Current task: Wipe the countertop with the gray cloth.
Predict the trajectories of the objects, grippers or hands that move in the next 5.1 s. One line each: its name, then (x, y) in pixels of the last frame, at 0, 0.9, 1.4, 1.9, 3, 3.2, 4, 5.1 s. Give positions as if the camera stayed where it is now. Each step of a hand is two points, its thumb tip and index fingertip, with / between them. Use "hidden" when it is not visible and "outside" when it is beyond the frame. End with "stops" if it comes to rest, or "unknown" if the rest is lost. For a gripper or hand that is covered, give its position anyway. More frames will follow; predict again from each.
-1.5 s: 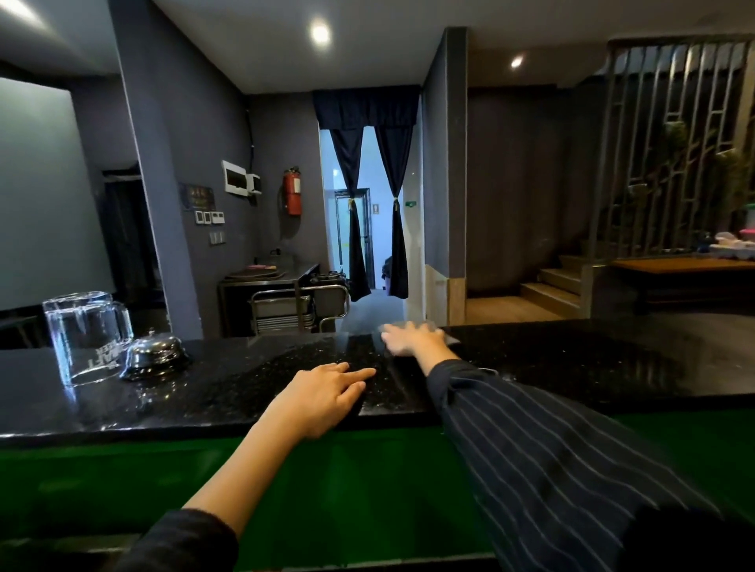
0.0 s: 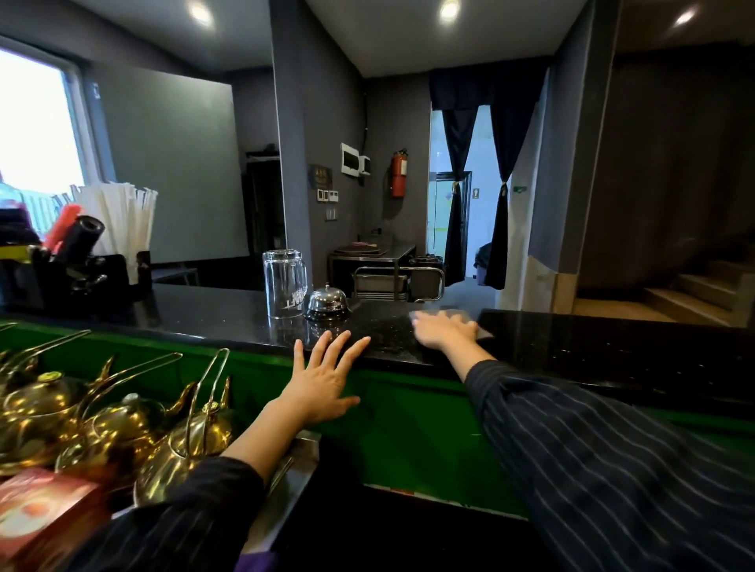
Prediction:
gray cloth: (448, 323) (402, 339) (551, 359) (555, 344) (446, 320) (454, 316) (550, 325) outside
left hand: (361, 395)/(365, 333) (351, 413)/(347, 338) (481, 435)/(477, 351) (484, 436)/(483, 353) (458, 378)/(456, 347) (459, 377)/(457, 347) (460, 381)/(457, 346) (733, 407)/(674, 364)
right hand: (420, 324)/(420, 313) (375, 345)/(368, 332) (514, 357)/(499, 343) (517, 351)/(506, 338) (435, 322)/(431, 314) (422, 318)/(428, 308) (512, 324)/(520, 313) (748, 358)/(725, 340)

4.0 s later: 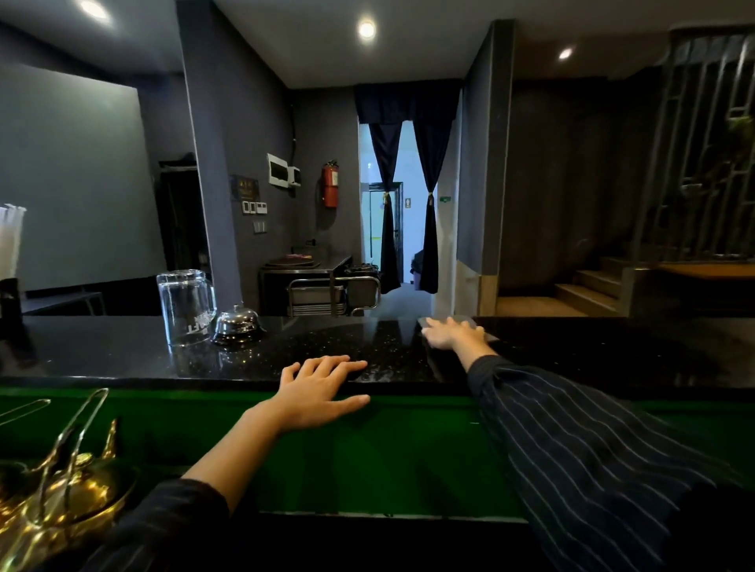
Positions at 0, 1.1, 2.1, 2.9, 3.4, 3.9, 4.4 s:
gray cloth: (457, 329) (634, 342) (477, 326) (591, 351) (711, 363) (642, 375) (559, 332)
left hand: (367, 395)/(366, 359) (589, 392)/(552, 356) (594, 383)/(537, 360) (556, 387)/(547, 360) (561, 387)/(551, 360) (618, 372)/(598, 374) (549, 284)/(540, 295)
right hand: (423, 331)/(431, 319) (607, 344)/(593, 330) (460, 333)/(455, 322) (569, 363)/(546, 345) (668, 359)/(661, 346) (666, 388)/(647, 369) (689, 352)/(669, 342)

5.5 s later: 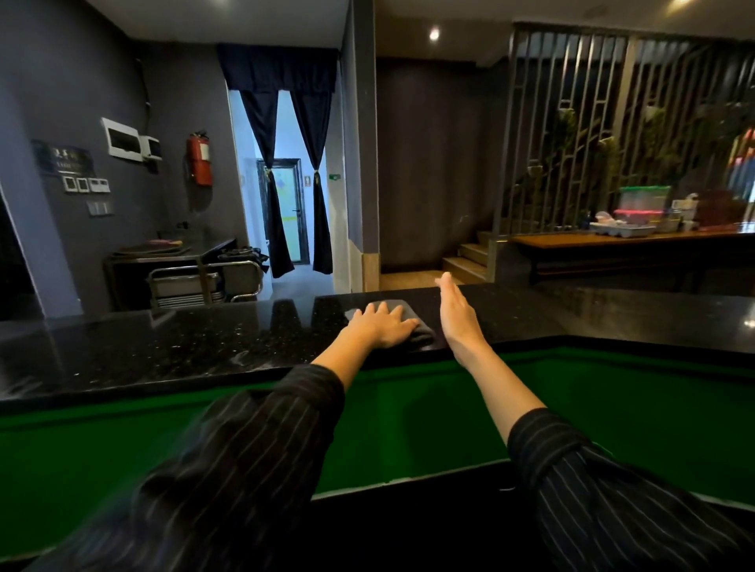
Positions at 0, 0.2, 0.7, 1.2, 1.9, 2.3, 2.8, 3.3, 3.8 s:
gray cloth: (395, 323) (402, 319) (357, 302) (240, 317) (42, 340) (41, 367) (63, 359) (256, 354) (48, 363)
left hand: (415, 322)/(401, 310) (438, 329)/(426, 314) (393, 310)/(375, 297) (268, 316)/(259, 312) (54, 343)/(73, 333) (55, 374)/(87, 358) (81, 354)/(97, 341) (276, 408)/(287, 335) (22, 362)/(33, 349)
right hand: (445, 273)/(438, 276) (440, 274)/(437, 275) (410, 270)/(398, 279) (389, 279)/(386, 290) (214, 304)/(236, 319) (232, 331)/(241, 342) (338, 340)/(340, 326) (338, 344)/(335, 324) (110, 392)/(94, 369)

